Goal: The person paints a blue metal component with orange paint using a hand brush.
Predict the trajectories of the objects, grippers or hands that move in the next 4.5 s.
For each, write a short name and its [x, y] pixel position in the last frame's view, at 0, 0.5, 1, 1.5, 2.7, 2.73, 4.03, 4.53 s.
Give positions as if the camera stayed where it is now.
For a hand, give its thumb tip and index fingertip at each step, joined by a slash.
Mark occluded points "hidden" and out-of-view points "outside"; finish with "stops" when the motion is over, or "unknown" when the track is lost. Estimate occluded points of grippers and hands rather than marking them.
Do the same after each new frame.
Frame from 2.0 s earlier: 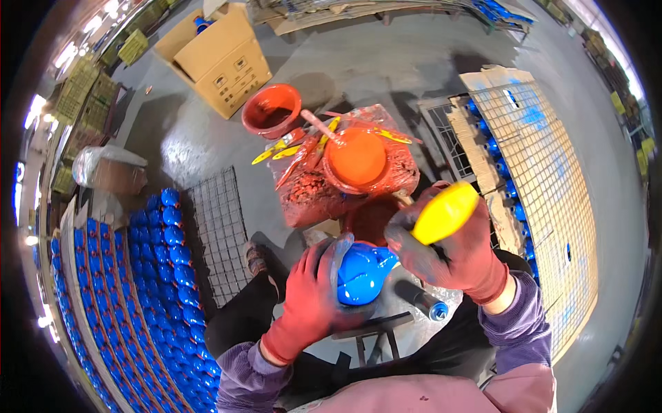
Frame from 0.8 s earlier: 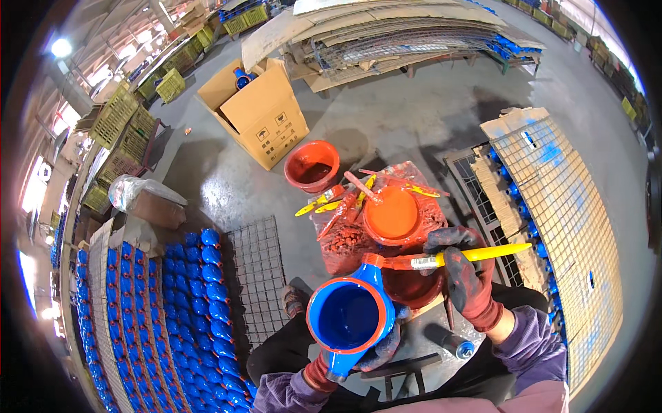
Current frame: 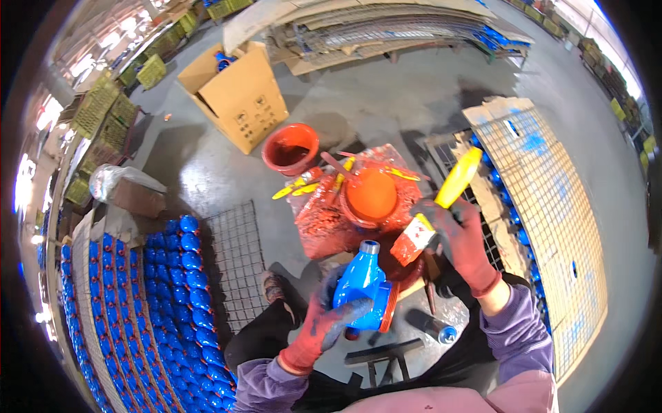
yellow-handled paintbrush: [434, 210] [415, 227] [439, 279] [427, 236] [446, 266] [444, 269] [433, 281] [451, 243]
blue metal valve housing: [364, 292] [385, 304] [371, 284] [370, 310] [358, 291] [358, 290] [301, 253] [302, 265]
left hand: [365, 302]/[361, 279] [388, 322]/[379, 279] [387, 305]/[358, 262] [338, 314]/[379, 274] [324, 274]/[364, 262] [320, 272]/[362, 261] [249, 249]/[288, 228] [236, 254]/[287, 228]
right hand: [428, 207]/[418, 211] [402, 243]/[408, 234] [409, 293]/[414, 260] [442, 223]/[413, 217] [442, 271]/[436, 244] [439, 273]/[434, 247] [427, 282]/[429, 257] [457, 247]/[453, 217]

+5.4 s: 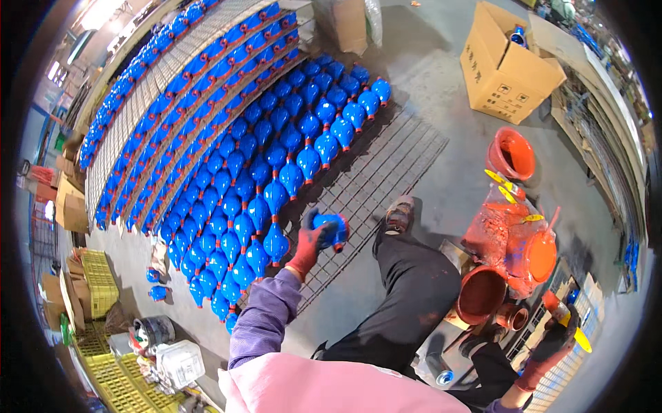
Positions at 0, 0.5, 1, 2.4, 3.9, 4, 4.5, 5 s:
yellow-handled paintbrush: [566, 320] [559, 307] [564, 333] outside [551, 286] [547, 285] [543, 301] [584, 319]
blue metal valve housing: [329, 230] [297, 230] hidden hidden hidden hidden hidden hidden
blue metal valve housing: hidden hidden hidden [517, 404] [533, 197] [535, 197] [542, 228] [547, 255]
left hand: [332, 222]/[320, 207] [306, 240]/[302, 215] [282, 216]/[279, 196] [519, 332]/[518, 320] [501, 178]/[530, 178] [505, 174]/[545, 194] [521, 192]/[551, 220] [540, 224]/[552, 252]
right hand: [569, 321]/[568, 308] [561, 303]/[558, 294] [558, 332]/[568, 321] [515, 410]/[522, 408] [547, 290]/[552, 284] [542, 289]/[547, 283] [539, 302]/[546, 296] [589, 322]/[587, 309]

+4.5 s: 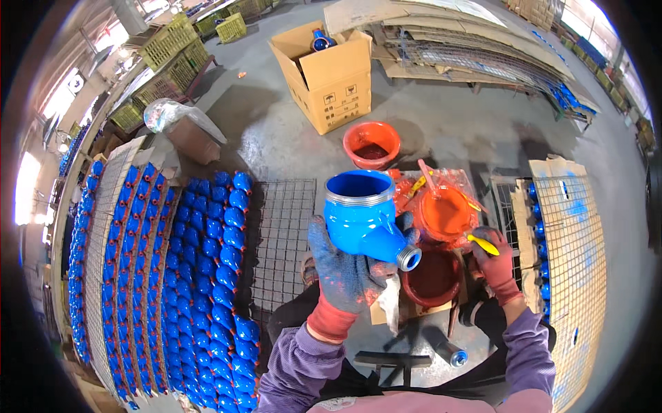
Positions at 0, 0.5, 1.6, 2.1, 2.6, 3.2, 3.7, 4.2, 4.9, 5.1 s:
yellow-handled paintbrush: [478, 242] [532, 222] [524, 220] [522, 221] [522, 221] [527, 222] [532, 223] [531, 245] [546, 259] [550, 291]
blue metal valve housing: [365, 219] [401, 229] [432, 254] [430, 254] [424, 263] [447, 257] [442, 261] [457, 296] [467, 314] [466, 305]
left hand: [305, 219]/[378, 199] [353, 222]/[414, 218] [385, 234]/[464, 252] [384, 231]/[466, 255] [378, 243]/[464, 264] [412, 247]/[448, 242] [441, 282]/[439, 247] [454, 335]/[458, 268] [450, 347]/[474, 292] [451, 337]/[470, 281]
right hand: [476, 245]/[476, 236] [540, 220]/[529, 210] [531, 213]/[520, 212] [525, 219]/[516, 211] [528, 215]/[516, 213] [531, 216]/[518, 213] [538, 217]/[523, 212] [534, 234]/[522, 234] [533, 263]/[535, 252] [527, 298]/[535, 278]

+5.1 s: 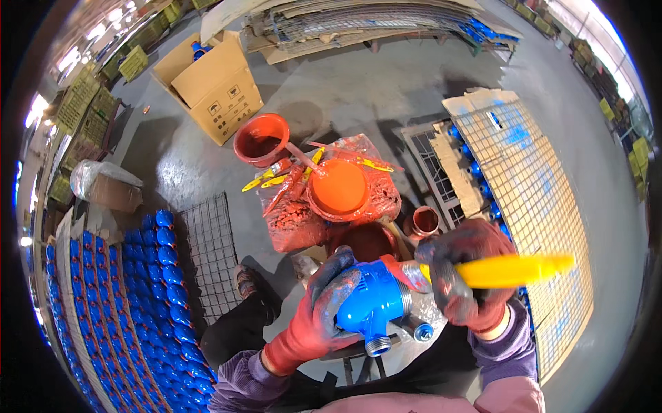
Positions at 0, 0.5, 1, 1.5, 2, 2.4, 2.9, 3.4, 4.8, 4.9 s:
yellow-handled paintbrush: [471, 274] [423, 337] [411, 323] [425, 233] [419, 205] [402, 226] [426, 272] [412, 227] [394, 223] [392, 232]
blue metal valve housing: [370, 299] [332, 271] [322, 270] [305, 287] [348, 293] [359, 301] [354, 290] [305, 293] [363, 303] [359, 301]
left hand: [372, 333]/[357, 274] [359, 320]/[309, 240] [281, 273]/[324, 248] [255, 273]/[349, 279] [359, 326]/[327, 257] [362, 332]/[349, 267] [359, 307]/[345, 260] [327, 293]/[362, 285] [366, 325]/[355, 278] [363, 323]/[351, 275]
right hand: [428, 293]/[443, 258] [399, 354]/[401, 326] [401, 338]/[386, 321] [445, 229]/[431, 206] [407, 202]/[401, 211] [382, 251]/[386, 239] [398, 282]/[410, 249] [412, 222]/[401, 206] [374, 250]/[385, 237] [370, 260]/[382, 239]

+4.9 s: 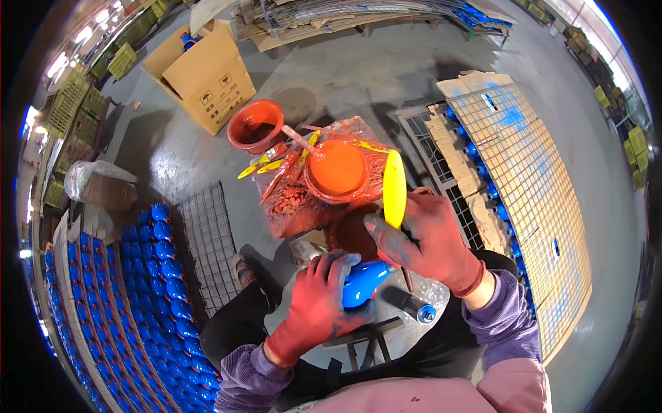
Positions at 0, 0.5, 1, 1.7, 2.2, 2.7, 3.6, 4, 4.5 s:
yellow-handled paintbrush: [393, 210] [420, 251] [408, 206] [427, 241] [430, 235] [425, 231] [422, 197] [406, 201] [407, 209]
blue metal valve housing: [362, 283] [353, 267] [347, 294] [347, 314] [326, 267] [282, 230] [191, 288] [223, 326] [223, 327]
left hand: [366, 305]/[353, 256] [364, 284]/[345, 245] [304, 276]/[358, 257] [321, 297]/[373, 271] [269, 242]/[326, 229] [221, 229]/[274, 201] [194, 290]/[184, 284] [233, 324]/[211, 326] [235, 329]/[208, 329]
right hand: [373, 238]/[384, 217] [389, 254]/[389, 228] [427, 198]/[391, 188] [431, 236]/[410, 213] [436, 233]/[422, 206] [432, 228]/[421, 205] [414, 203]/[414, 184] [405, 211]/[395, 193] [399, 208]/[397, 201]

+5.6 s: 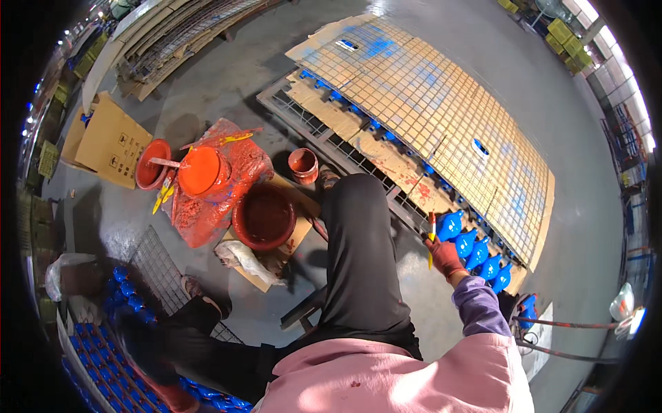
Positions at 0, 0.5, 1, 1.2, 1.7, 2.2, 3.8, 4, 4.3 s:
yellow-handled paintbrush: [431, 240] [456, 183] [353, 194] [302, 198] [235, 216] [223, 169] [239, 138] [229, 145] [220, 154]
blue metal valve housing: [449, 225] [437, 195] [204, 225] [170, 270] [119, 256] [108, 263] [182, 235] [212, 250] [224, 258]
left hand: [142, 337]/[127, 315] [174, 323]/[179, 298] [157, 238]/[196, 190] [136, 290]/[158, 229] [125, 262]/[104, 241] [97, 292]/[104, 252] [167, 262]/[190, 227] [214, 276]/[200, 231] [248, 306]/[203, 235]
right hand: [426, 246]/[430, 243] [443, 186]/[445, 180] [325, 256]/[334, 196] [286, 239]/[277, 204] [242, 225]/[222, 204] [225, 174]/[223, 166] [234, 123]/[232, 130] [212, 145]/[222, 151] [212, 168]/[216, 167]

